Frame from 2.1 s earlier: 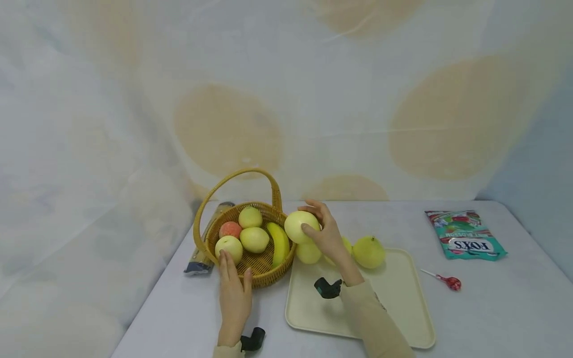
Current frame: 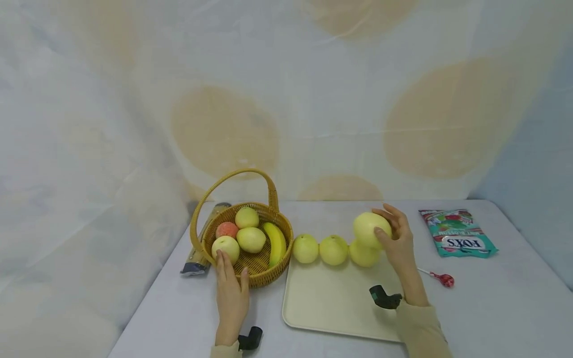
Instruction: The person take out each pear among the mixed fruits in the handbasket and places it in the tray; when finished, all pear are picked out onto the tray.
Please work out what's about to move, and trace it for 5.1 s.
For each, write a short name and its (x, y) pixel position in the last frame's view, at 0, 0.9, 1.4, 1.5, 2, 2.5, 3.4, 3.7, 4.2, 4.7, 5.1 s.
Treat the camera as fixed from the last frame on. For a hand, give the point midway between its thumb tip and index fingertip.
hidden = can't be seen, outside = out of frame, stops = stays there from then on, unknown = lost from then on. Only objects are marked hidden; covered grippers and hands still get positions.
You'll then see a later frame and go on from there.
large yellow pear: (372, 230) (382, 234) (384, 234) (384, 235) (389, 238) (396, 249) (398, 257) (396, 257) stops
right hand: (380, 216) (391, 218) (393, 219) (394, 220) (397, 223) (400, 231) (399, 237) (401, 236) (402, 229) (400, 219) (407, 217)

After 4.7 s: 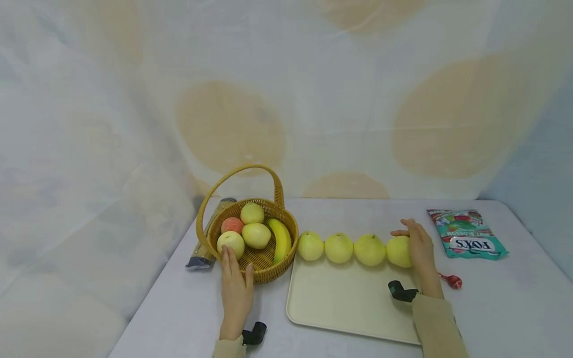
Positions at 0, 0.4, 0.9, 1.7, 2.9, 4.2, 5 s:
right hand: (408, 219) (415, 217) (412, 217) (386, 198) (280, 222) (258, 216) (258, 218)

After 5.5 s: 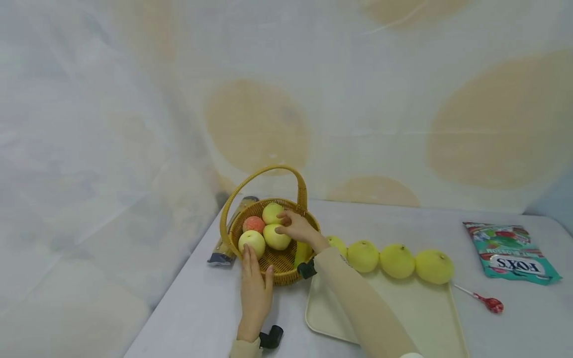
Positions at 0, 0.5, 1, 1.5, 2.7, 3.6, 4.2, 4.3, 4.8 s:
yellow-green pear: (277, 236) (278, 239) (277, 242) (279, 237) (303, 229) (328, 242) (331, 257) (330, 259) (329, 264)
right hand: (277, 223) (275, 227) (271, 236) (272, 231) (296, 221) (322, 235) (326, 251) (326, 253) (324, 261)

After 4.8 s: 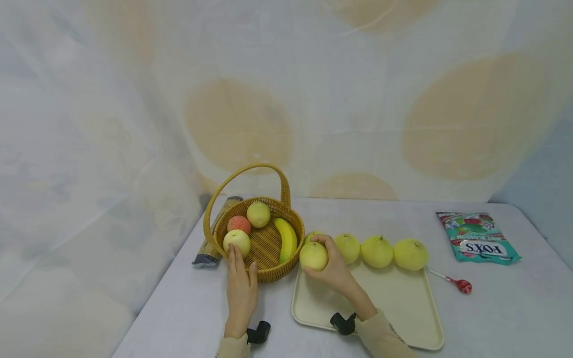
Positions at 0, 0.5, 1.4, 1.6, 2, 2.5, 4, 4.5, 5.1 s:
yellow-green pear: (313, 258) (313, 261) (310, 267) (309, 268) (307, 277) stops
right hand: (308, 255) (308, 258) (304, 264) (303, 264) (302, 252) (289, 234) (258, 226) (251, 229) (244, 223)

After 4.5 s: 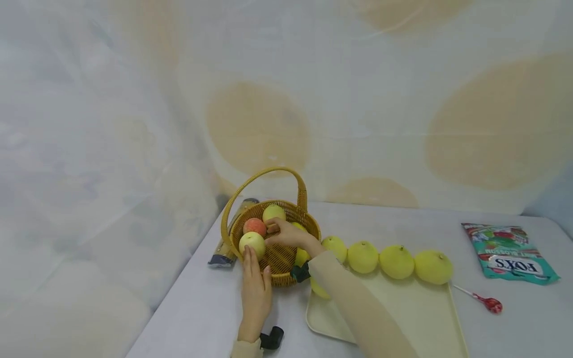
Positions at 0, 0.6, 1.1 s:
right hand: (266, 232) (259, 225) (255, 228)

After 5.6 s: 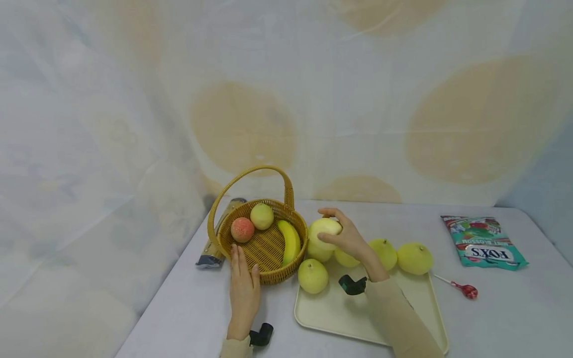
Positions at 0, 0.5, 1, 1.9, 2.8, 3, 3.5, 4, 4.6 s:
pale yellow pear: (325, 234) (329, 235) (333, 239) (339, 245) (342, 246) (343, 249) (346, 254) (347, 263) (349, 262)
right hand: (319, 223) (325, 221) (327, 227) (334, 231) (342, 229) (341, 233) (341, 236) (340, 248) (342, 248)

